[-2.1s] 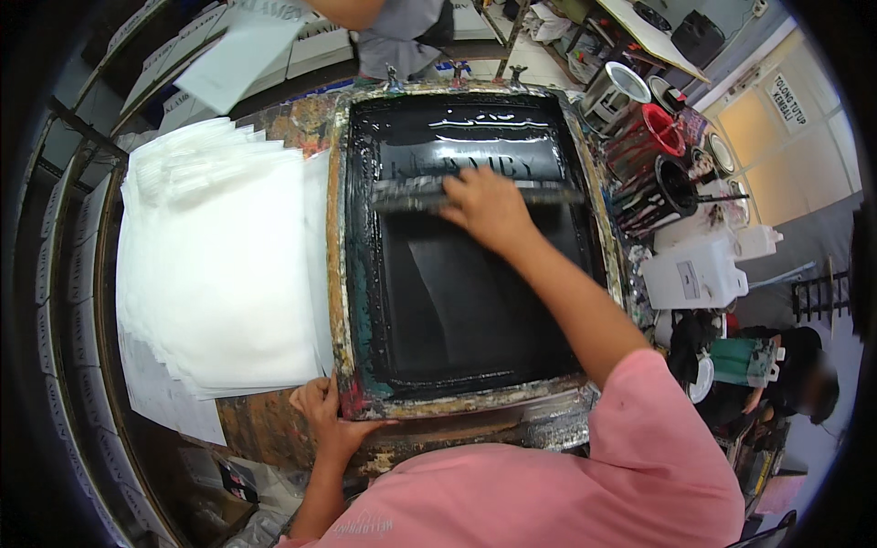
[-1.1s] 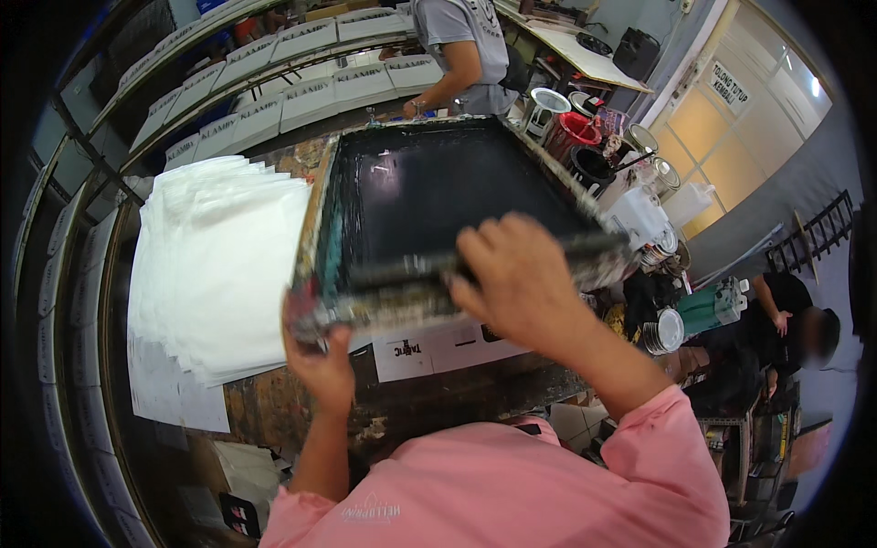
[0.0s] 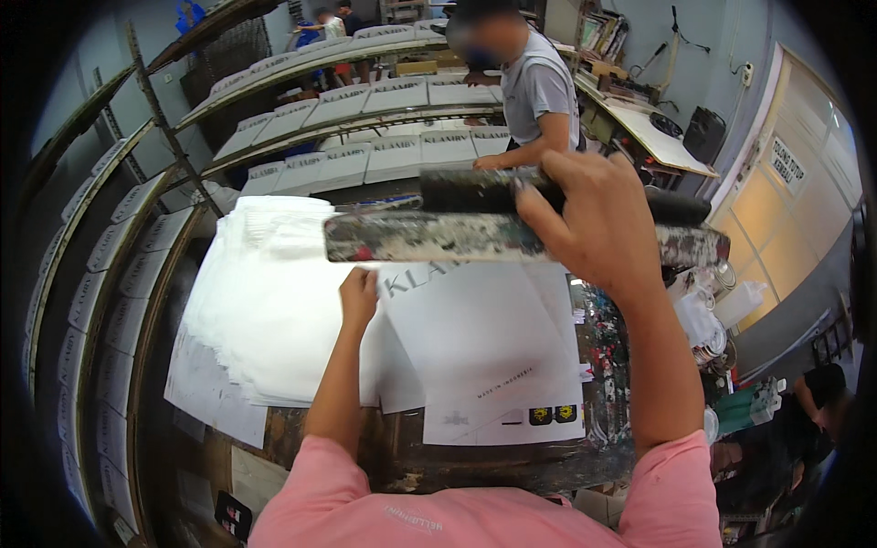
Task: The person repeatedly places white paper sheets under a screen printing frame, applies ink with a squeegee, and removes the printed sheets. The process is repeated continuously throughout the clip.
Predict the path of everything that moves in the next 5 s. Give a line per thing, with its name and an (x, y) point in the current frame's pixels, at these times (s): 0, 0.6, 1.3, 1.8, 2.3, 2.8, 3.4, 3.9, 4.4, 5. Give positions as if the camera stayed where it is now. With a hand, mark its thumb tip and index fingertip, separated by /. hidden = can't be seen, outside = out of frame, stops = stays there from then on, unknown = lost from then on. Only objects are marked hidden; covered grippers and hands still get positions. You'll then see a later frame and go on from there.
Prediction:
black ink squeegee: (562, 195) (565, 197) (563, 249) (560, 284) (522, 394) (508, 228) (530, 400) (550, 183) (655, 163) (562, 196)
wooden screen printing frame: (528, 240) (523, 238) (503, 222) (537, 312) (513, 329) (506, 325) (521, 324) (519, 225) (513, 179) (512, 238)
white paper sheet: (466, 322) (335, 320) (335, 320) hidden hidden hidden hidden hidden hidden hidden
white paper sheet: (400, 377) (400, 377) (517, 332) (525, 379) (525, 379) (525, 379) (525, 379) (525, 379) (511, 289) (303, 328)
left hand: (373, 267)/(371, 275) (361, 321)/(348, 300) (542, 394)/(548, 364) (398, 357)/(355, 298) (426, 450)/(390, 394) (430, 454)/(378, 403) (430, 428)/(385, 383) (418, 249)/(416, 245) (430, 234)/(430, 236) (215, 304)/(208, 302)
right hand: (528, 183)/(559, 182) (523, 186)/(547, 163) (548, 205)/(570, 193) (507, 299)/(535, 257) (497, 411)/(498, 382) (478, 238)/(492, 232) (502, 404)/(521, 384) (517, 171)/(553, 174) (523, 148)/(556, 151) (532, 201)/(555, 177)

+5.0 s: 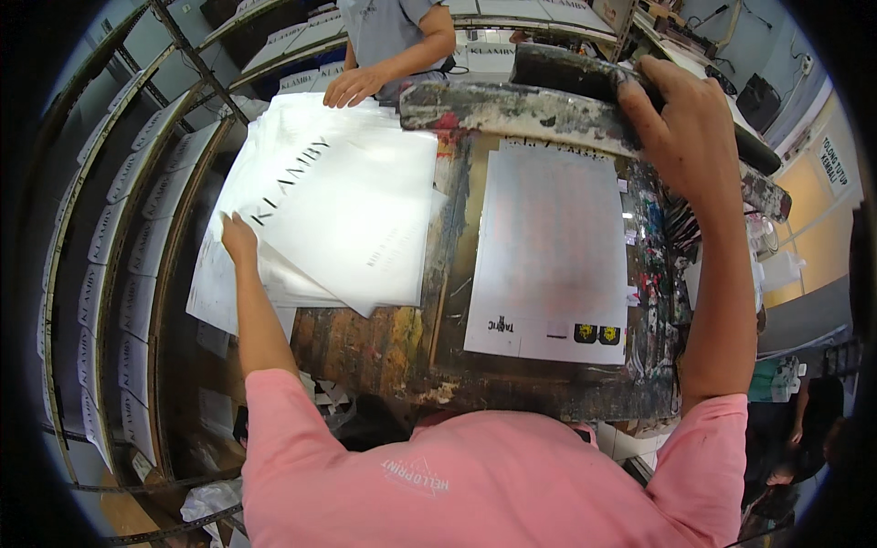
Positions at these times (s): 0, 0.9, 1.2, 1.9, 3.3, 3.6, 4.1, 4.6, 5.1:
black ink squeegee: (651, 93) hidden hidden (572, 329) (612, 273) (645, 91) (640, 38) (642, 97) (663, 77)
wooden screen printing frame: (596, 126) (597, 107) (586, 93) (570, 235) (592, 211) (610, 124) (615, 67) (588, 127) (604, 107)
white paper sheet: (343, 219) (570, 151) hidden hidden hidden hidden hidden hidden hidden
white paper sheet: hidden (584, 228) (588, 231) hidden hidden (594, 210) (571, 210) (409, 230) (333, 185)
left hand: (244, 204)/(236, 203) (601, 310)/(610, 257) (609, 317)/(620, 258) (463, 348)/(432, 295) (463, 293)/(412, 241) (463, 150)/(454, 144) (496, 137)/(496, 136) (299, 210)/(301, 216) (433, 271)/(435, 236)
right hand: (624, 89)/(642, 76) (634, 81)/(664, 105) (627, 56)/(660, 87) (545, 346)/(553, 320) (577, 290)/(602, 261) (618, 76)/(644, 82) (621, 24)/(664, 66) (620, 91)/(653, 87) (606, 74)/(643, 58)

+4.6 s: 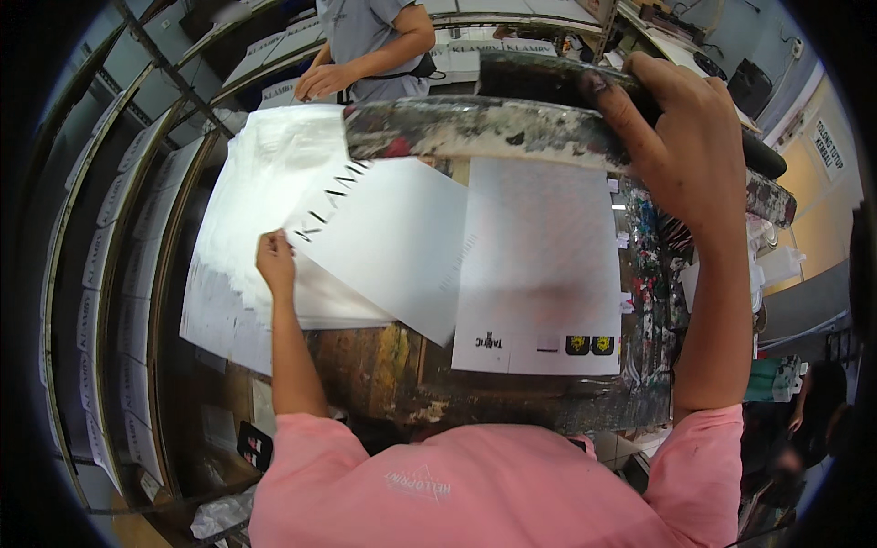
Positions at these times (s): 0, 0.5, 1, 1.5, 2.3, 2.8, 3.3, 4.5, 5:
black ink squeegee: (630, 99) (655, 77) hidden hidden (556, 328) (551, 140) (572, 292) (636, 49) (650, 117)
wooden screen printing frame: (569, 137) (586, 115) (559, 105) (531, 97) (553, 241) (544, 238) (561, 238) (599, 83) (604, 161)
white paper sheet: (391, 247) (309, 206) (309, 206) hidden hidden hidden hidden hidden hidden
white paper sheet: hidden (397, 240) (604, 236) (624, 244) hidden hidden hidden (547, 219) (350, 257)
white paper sheet: hidden hidden (534, 227) (526, 287) stops
left hand: (280, 230)/(283, 236) (418, 286)/(419, 250) (592, 315)/(597, 260) (604, 316)/(605, 252) (456, 370)/(415, 312) (457, 381)/(395, 324) (461, 359)/(407, 310) (436, 146)/(431, 153) (293, 239)/(278, 236)
right hand: (604, 94)/(643, 86) (586, 77)/(630, 54) unknown

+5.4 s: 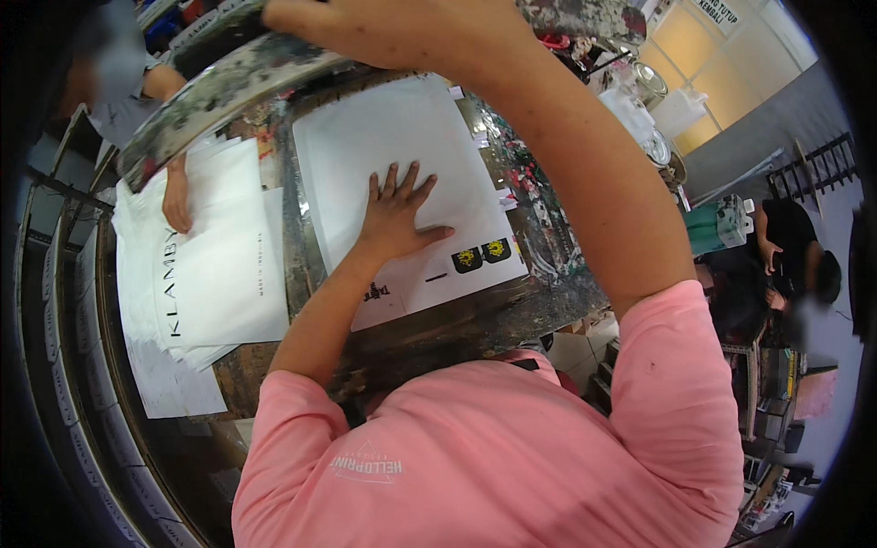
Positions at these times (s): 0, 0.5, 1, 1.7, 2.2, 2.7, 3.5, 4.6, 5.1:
black ink squeegee: (233, 34) (346, 119) (421, 184) (388, 113) (404, 134) (409, 108) outside outside outside
wooden screen printing frame: (343, 55) (271, 47) (390, 158) (403, 172) (408, 175) (376, 115) outside (329, 53) (320, 21)
white paper sheet: (397, 171) (410, 160) (361, 258) (361, 258) (361, 258) (361, 258) (388, 169) (195, 283) (195, 283)
white paper sheet: hidden hidden hidden hidden hidden hidden hidden (216, 245) (398, 137)
left hand: (445, 234)/(426, 176) (467, 243)/(448, 180) (299, 287)/(254, 245) (366, 347)/(307, 305) (357, 339)/(302, 309) (233, 254)/(189, 234) (280, 122)/(281, 126) (350, 252)/(344, 217) (483, 225)/(480, 185)
right hand: outside outside (391, 215)/(413, 172) (363, 134)/(368, 116) (369, 157)/(381, 138) (362, 135)/(395, 96) outside (295, 1)/outside outside

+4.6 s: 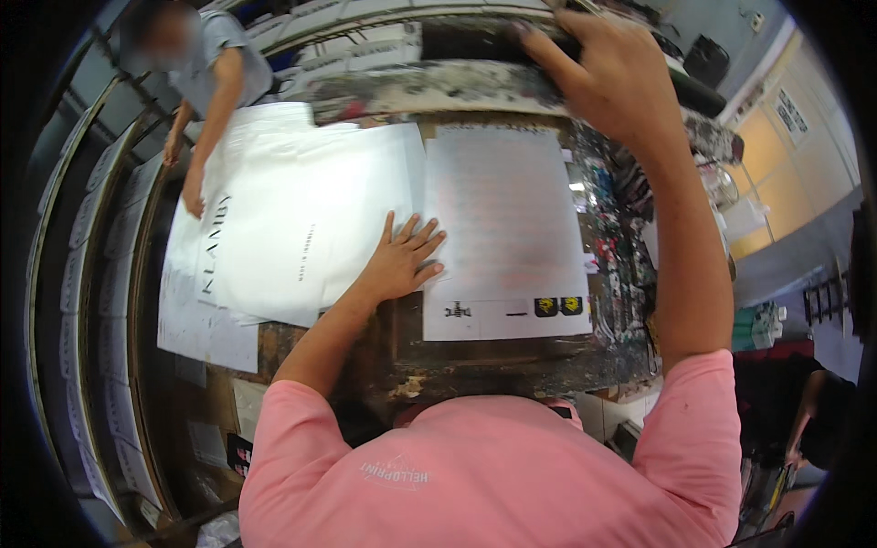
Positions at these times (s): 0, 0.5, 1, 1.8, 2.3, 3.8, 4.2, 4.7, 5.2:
black ink squeegee: (575, 51) (578, 46) (580, 40) (497, 7) (470, 23) (512, 172) (553, 231) outside (560, 18)
wooden screen printing frame: (528, 96) (547, 72) (540, 74) (542, 74) (529, 80) (506, 211) (522, 193) (519, 33) (523, 63)
white paper sheet: (370, 212) (555, 186) (526, 197) (528, 203) (522, 214) (522, 214) (522, 214) (502, 218) (469, 206)
white paper sheet: hidden (391, 215) (365, 214) (329, 212) stops
left hand: (439, 268)/(441, 234) (562, 280)/(568, 244) (415, 231)/(383, 206) (545, 282)/(547, 227) (505, 226)/(477, 171) (432, 348)/(371, 294) (415, 272)/(351, 229) (428, 134)/(426, 132) (347, 162)/(343, 172)
right hand: (521, 40)/(549, 25) outside/(590, 44) (526, 12)/(571, 44) (549, 2)/(585, 54) (519, 11)/(558, 39) (483, 181)/(494, 166) (529, 249)/(555, 219) outside (526, 12)/(552, 7)

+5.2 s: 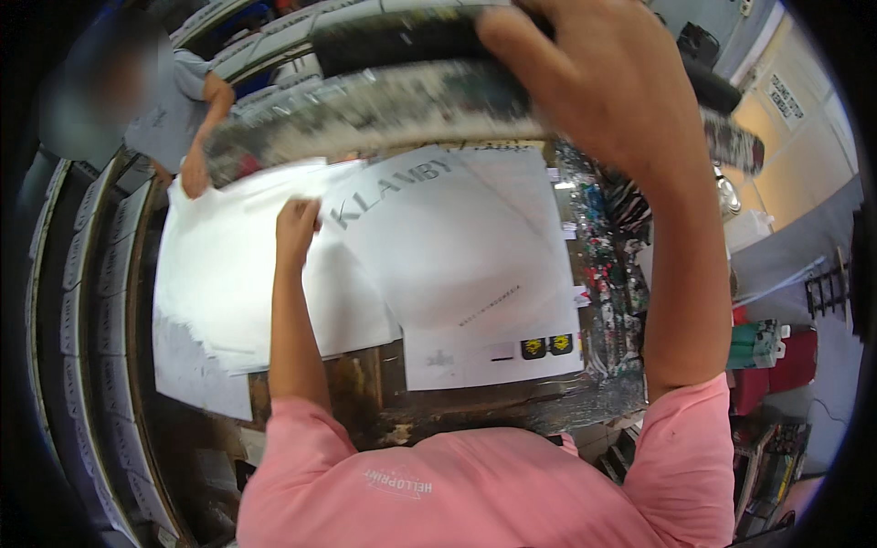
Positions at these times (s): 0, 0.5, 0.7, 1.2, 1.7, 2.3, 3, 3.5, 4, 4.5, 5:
black ink squeegee: (528, 38) (546, 111) (556, 112) (403, 46) (487, 189) (529, 281) (480, 169) (502, 233) (553, 151) (538, 5) (540, 93)
wooden screen printing frame: (480, 110) (483, 173) (498, 174) (503, 118) (500, 195) (496, 249) (485, 246) (491, 245) (520, 207) (512, 68) (484, 164)
white paper sheet: (445, 247) (236, 325) (236, 325) (236, 325) hidden hidden hidden hidden hidden hidden hidden
white paper sheet: (336, 295) (336, 295) (321, 288) (475, 249) (505, 253) (491, 358) (491, 358) (491, 358) (491, 358) (481, 245) (390, 269)
left hand: (317, 200)/(315, 210) (320, 312)/(308, 283) (375, 305)/(369, 278) (485, 302)/(481, 268) (568, 323)/(558, 270) (376, 352)/(328, 286) (416, 399)/(368, 355) (415, 388)/(356, 341) (299, 263)/(262, 228) (406, 164)/(407, 156) (261, 278)/(264, 281)
right hand: (477, 37)/(516, 21) (506, 96)/(542, 75) (501, 88)/(557, 101) (506, 36)/(551, 51) unknown

